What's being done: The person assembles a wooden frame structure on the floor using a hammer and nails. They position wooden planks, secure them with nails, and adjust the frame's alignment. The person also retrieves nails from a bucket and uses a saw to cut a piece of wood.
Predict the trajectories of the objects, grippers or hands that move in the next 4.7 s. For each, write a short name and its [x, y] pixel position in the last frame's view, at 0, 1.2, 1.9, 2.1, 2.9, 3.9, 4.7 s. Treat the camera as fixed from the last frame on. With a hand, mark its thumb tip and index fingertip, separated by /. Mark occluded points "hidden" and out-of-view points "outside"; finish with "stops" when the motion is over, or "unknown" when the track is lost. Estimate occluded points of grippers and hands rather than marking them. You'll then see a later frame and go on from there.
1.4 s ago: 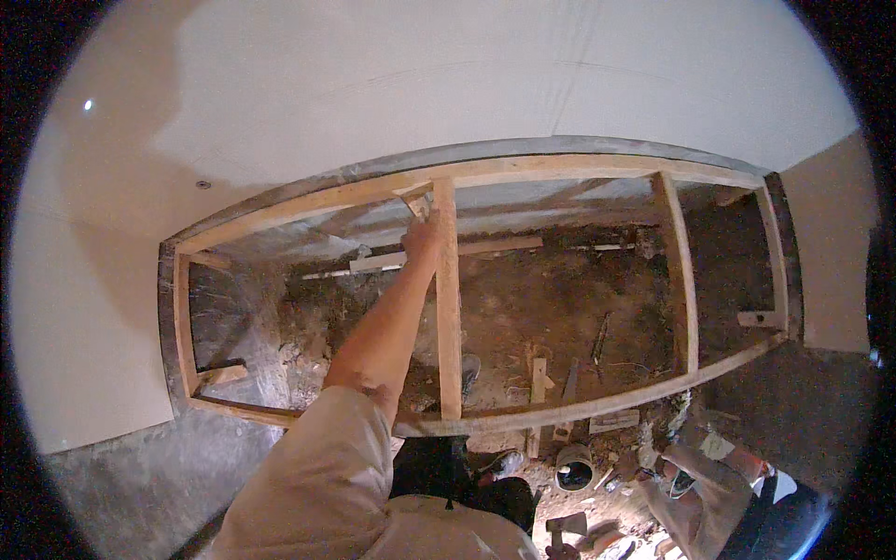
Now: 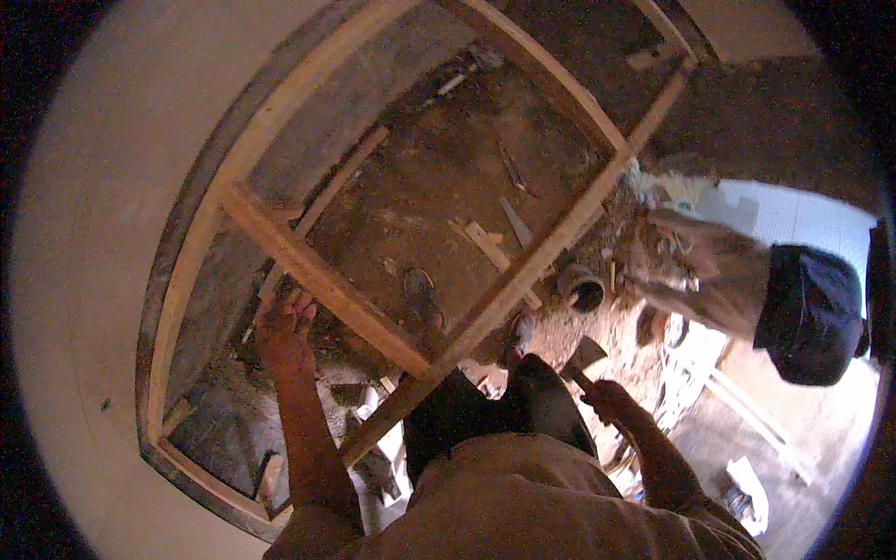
wooden-handled hatchet: [582, 368] [520, 363] [539, 357] [532, 352] [527, 354] [518, 358] [547, 356]
small wooden-handled trowel: hidden hidden hidden hidden hidden [551, 289] [530, 293]
left hand: [288, 303]/[276, 292] [571, 288]/[575, 273] [571, 297]/[564, 290] [567, 299]/[565, 292] [568, 297]/[566, 294] [573, 296]/[570, 291] [579, 285]/[577, 280]
right hand: [581, 398]/[590, 402] [522, 350]/[515, 349] [540, 348]/[535, 348] [533, 345]/[528, 347] [528, 346]/[522, 347] [518, 351]/[515, 353] [547, 347]/[545, 348]

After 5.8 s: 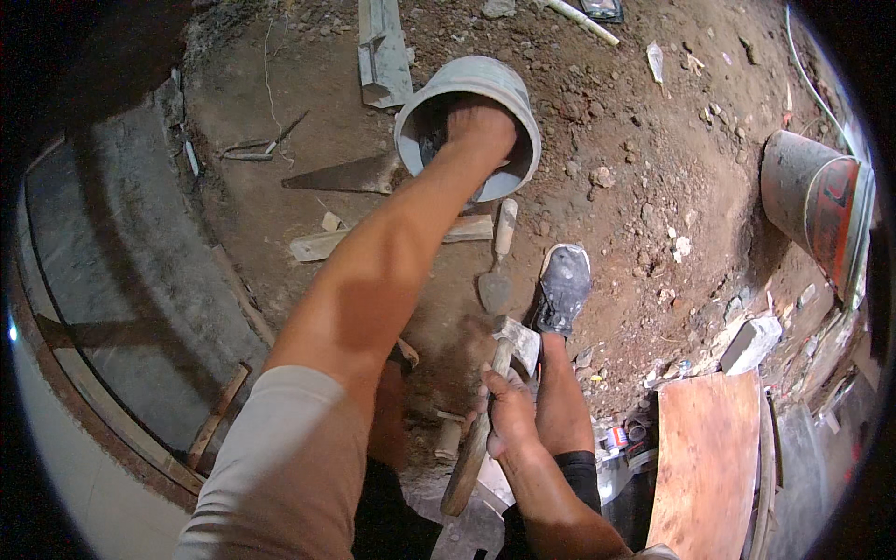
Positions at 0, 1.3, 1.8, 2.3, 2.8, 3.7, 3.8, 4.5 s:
wooden-handled hatchet: [493, 392] [512, 391] [628, 462] [133, 501] [191, 480] [191, 478] [188, 479] [180, 484]
small white bucket: [469, 129] [454, 146] stops
metal nail: hidden [422, 136] [245, 368] [205, 457] [194, 492] [166, 446] stops
left hand: [502, 126]/[498, 116] [443, 132]/[431, 125] [192, 552]/[190, 539] [191, 502]/[189, 497] [191, 492]/[194, 487] [168, 448]/[169, 444] stops
right hand: [486, 367]/[487, 370] [508, 367]/[506, 365] [584, 433]/[569, 447] [161, 534]/[150, 499] [201, 497]/[207, 491] [198, 491]/[192, 474] [196, 491]/[186, 473] [190, 492]/[172, 474]

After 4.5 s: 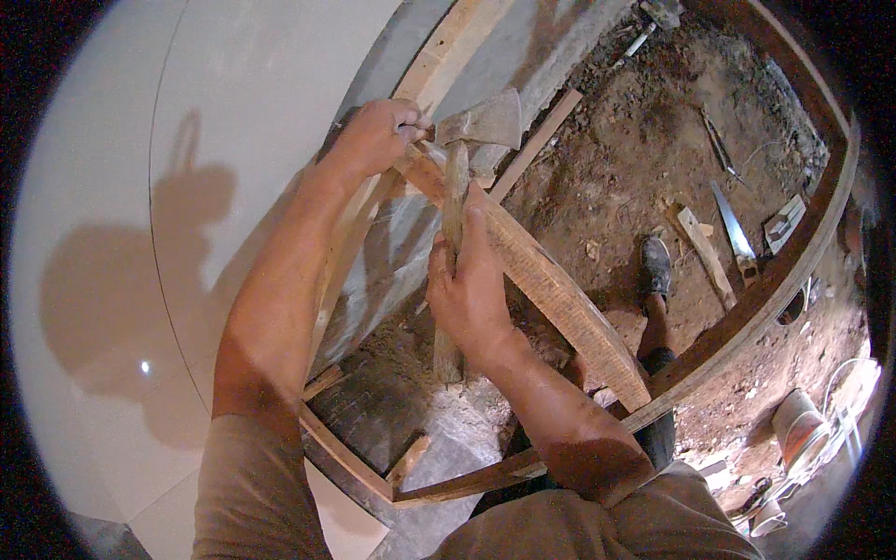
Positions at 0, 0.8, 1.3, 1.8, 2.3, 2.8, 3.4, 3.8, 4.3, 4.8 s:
wooden-handled hatchet: [456, 210] [486, 193] [470, 204] [462, 186] [516, 167] [510, 150] [498, 151] [559, 152] [439, 178] [486, 171]
metal nail: [412, 126] [429, 132] [429, 132] [429, 132] [429, 132] [429, 132] [429, 132] hidden hidden hidden
left hand: [417, 132]/[423, 125] [402, 168]/[407, 165] [396, 133]/[415, 152] [382, 134]/[409, 142] [393, 137]/[419, 140] [391, 138]/[427, 141] [401, 140]/[423, 142] [399, 136]/[428, 138] [403, 136]/[432, 139] [395, 132]/[429, 136]
right hand: [447, 242]/[483, 181] [469, 239]/[503, 179] [473, 229]/[488, 173] [470, 215]/[478, 154] [500, 205]/[510, 136] [508, 189]/[507, 129] [501, 173]/[513, 107] [499, 190]/[515, 128] [463, 199]/[470, 134] [489, 190]/[501, 135]

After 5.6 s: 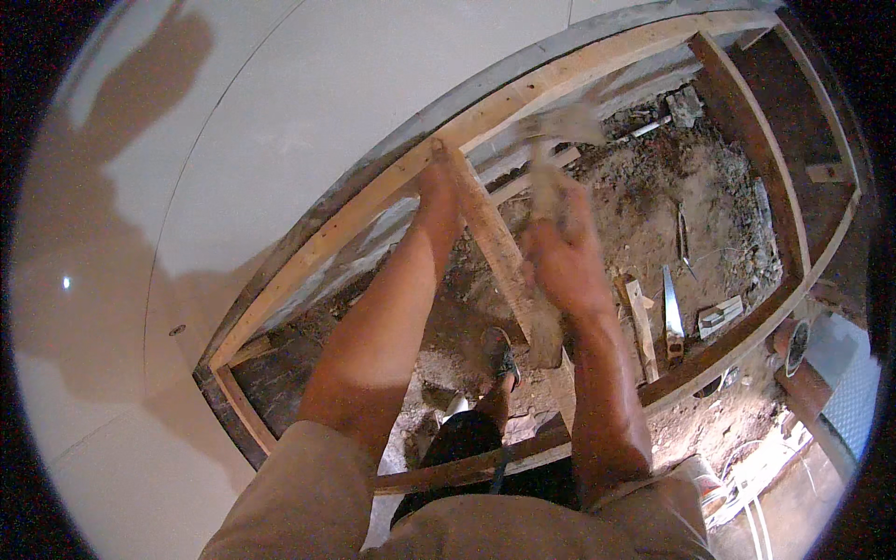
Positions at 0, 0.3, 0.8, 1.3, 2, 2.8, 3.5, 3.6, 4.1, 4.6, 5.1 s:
wooden-handled hatchet: [546, 203] [538, 209] [651, 325] [605, 443] [679, 533] outside [826, 307] [820, 273] [769, 266] [713, 191] [672, 179]
metal nail: hidden hidden hidden [541, 453] [614, 519] outside [653, 376] [646, 349] [604, 241] [528, 138] [530, 144]
left hand: [460, 146]/[460, 153] [448, 135]/[464, 146] [461, 306]/[466, 288] [546, 472]/[536, 440] [440, 510]/[428, 491] outside [650, 396]/[640, 378] [646, 374]/[631, 357] [608, 243]/[606, 247] [531, 140]/[546, 150] [530, 145]/[541, 149]
right hand: [547, 218]/[560, 174] [543, 225]/[545, 192] [623, 357]/[636, 335] [570, 484]/[579, 442] [651, 535]/[656, 526] outside/[705, 557] [823, 327]/[817, 315] [821, 293]/[814, 277] [775, 296]/[768, 284] [741, 222]/[729, 190] [709, 206]/[704, 179]

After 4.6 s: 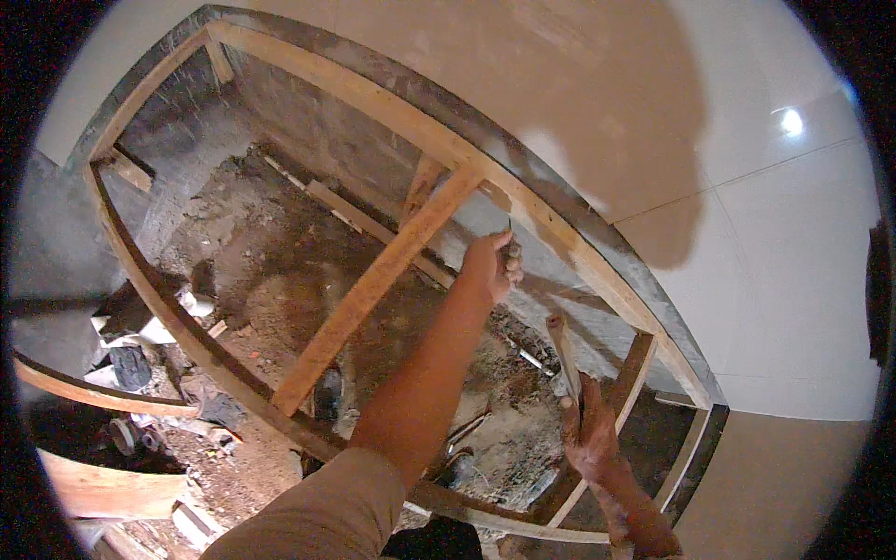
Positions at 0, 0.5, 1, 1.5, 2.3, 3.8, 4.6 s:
wooden-handled hatchet: [567, 367] [543, 344] [531, 494] outside outside [448, 477] [418, 471]
metal nail: [510, 227] [501, 234] hidden hidden hidden hidden [336, 99]
left hand: [509, 230]/[507, 244] [500, 234]/[501, 244] [222, 261]/[238, 258] [145, 312]/[151, 304] [126, 316]/[117, 309] unknown
right hand: [567, 399]/[574, 381] [548, 380]/[559, 369] [525, 503]/[524, 510] outside outside [413, 469]/[433, 469] [416, 461]/[428, 469]

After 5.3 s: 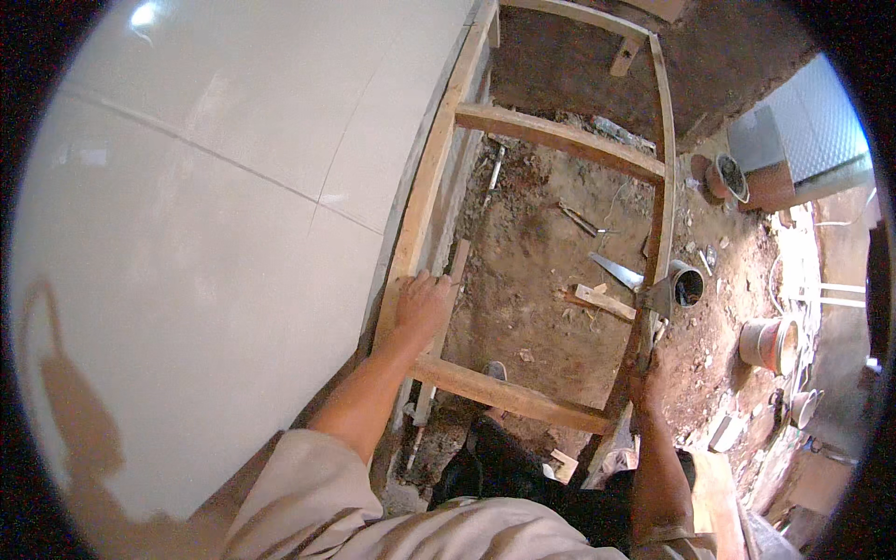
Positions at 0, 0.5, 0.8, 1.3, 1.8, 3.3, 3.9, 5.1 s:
wooden-handled hatchet: [648, 329] [645, 334] [644, 331] [663, 287] [746, 420] [621, 305] [621, 305] hidden
short wooden plank: [608, 304] [608, 304] [608, 304] [608, 304] [608, 304] [583, 285] [660, 308] [499, 477]
left hand: [442, 292]/[441, 286] [431, 275]/[435, 267] [426, 268]/[429, 262] [413, 228]/[424, 215] [412, 255]/[411, 240] [565, 355]/[547, 345] [591, 332]/[580, 333] [552, 537]/[548, 535]
right hand: [632, 361]/[642, 352] [633, 367]/[642, 359] [633, 361]/[642, 355] [639, 362]/[663, 352] [729, 415]/[725, 417] [600, 293]/[599, 283] [667, 334]/[668, 316] [511, 479]/[487, 454]

